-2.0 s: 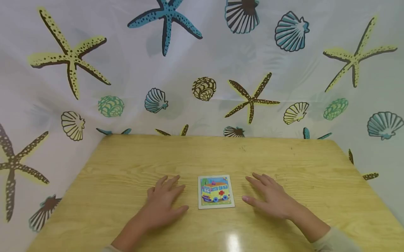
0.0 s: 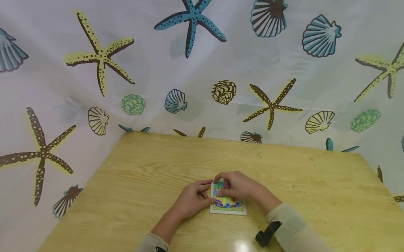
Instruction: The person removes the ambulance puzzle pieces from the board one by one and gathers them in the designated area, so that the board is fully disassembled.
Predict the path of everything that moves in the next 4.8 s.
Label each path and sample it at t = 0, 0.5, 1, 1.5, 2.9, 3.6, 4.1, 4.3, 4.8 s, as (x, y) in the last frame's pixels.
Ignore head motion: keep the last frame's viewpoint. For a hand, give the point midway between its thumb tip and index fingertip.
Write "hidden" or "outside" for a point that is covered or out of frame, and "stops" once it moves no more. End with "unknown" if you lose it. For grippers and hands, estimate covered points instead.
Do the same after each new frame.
green corner puzzle piece: (218, 186) (218, 185) (221, 186) (243, 182) hidden hidden hidden hidden hidden
right hand: (203, 182) (203, 181) (209, 178) (230, 174) (211, 180) (209, 182) (212, 177) stops

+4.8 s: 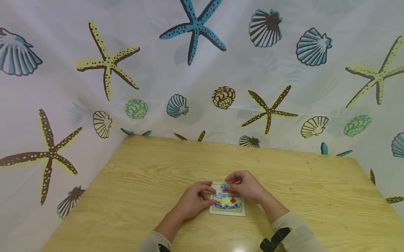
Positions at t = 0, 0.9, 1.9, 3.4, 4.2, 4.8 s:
blue puzzle piece with red siren: (226, 188) (227, 188) (228, 189) (269, 188) stops
left hand: (204, 189) (208, 189) (209, 190) stops
right hand: (214, 178) (215, 178) (217, 179) (253, 178) (234, 181) (222, 184)

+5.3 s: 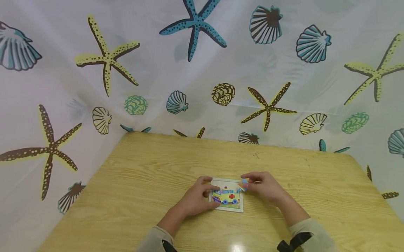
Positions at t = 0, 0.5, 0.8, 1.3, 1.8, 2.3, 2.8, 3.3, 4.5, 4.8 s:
blue and orange corner puzzle piece: (244, 185) (267, 185) (278, 184) (287, 187) stops
puzzle piece with ambulance windshield: (217, 193) (217, 193) (217, 193) (217, 193) (217, 193) (217, 193) (217, 193) (217, 193) (218, 190) (224, 188)
right hand: (228, 175) (251, 175) (260, 175) (268, 178) (256, 174) (229, 175) (208, 180) (208, 181) (209, 179) (215, 177)

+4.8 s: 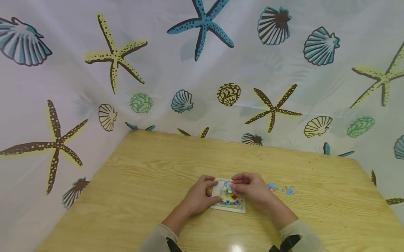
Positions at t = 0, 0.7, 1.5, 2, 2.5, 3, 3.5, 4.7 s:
puzzle piece with ambulance windshield: (227, 188) (254, 195) hidden hidden hidden hidden hidden (254, 197)
yellow center puzzle piece with window: (228, 195) (228, 195) (228, 195) (227, 194) (228, 194) (229, 193) (233, 193) (269, 195)
right hand: (218, 177) (241, 184) (223, 180) (214, 180) (215, 180) (216, 178) (219, 182) (253, 185)

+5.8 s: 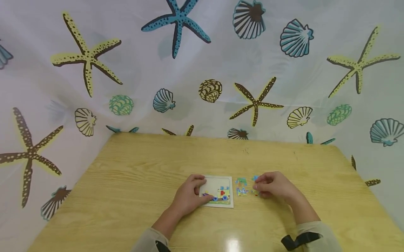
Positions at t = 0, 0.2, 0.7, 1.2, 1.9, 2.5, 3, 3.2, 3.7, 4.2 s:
puzzle piece with red cross: (224, 191) (224, 191) (224, 191) (224, 191) (224, 191) (226, 193) (233, 184) (239, 183) (254, 182) (266, 183)
right hand: (238, 179) (230, 181) (214, 181) (212, 180) (212, 182) (211, 187) (221, 178) (227, 175) (240, 173) (250, 173)

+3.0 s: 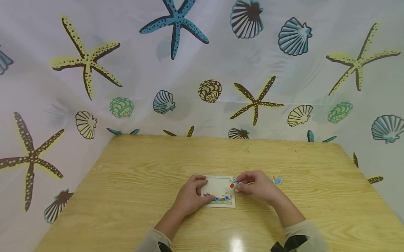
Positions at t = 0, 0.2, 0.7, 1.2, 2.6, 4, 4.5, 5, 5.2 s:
puzzle piece with red cross: (234, 184) (241, 182) (255, 181) (268, 182) (276, 192) (279, 193) stops
right hand: (223, 178) (229, 175) (241, 172) (251, 172) (248, 174) (204, 181) (199, 185) stops

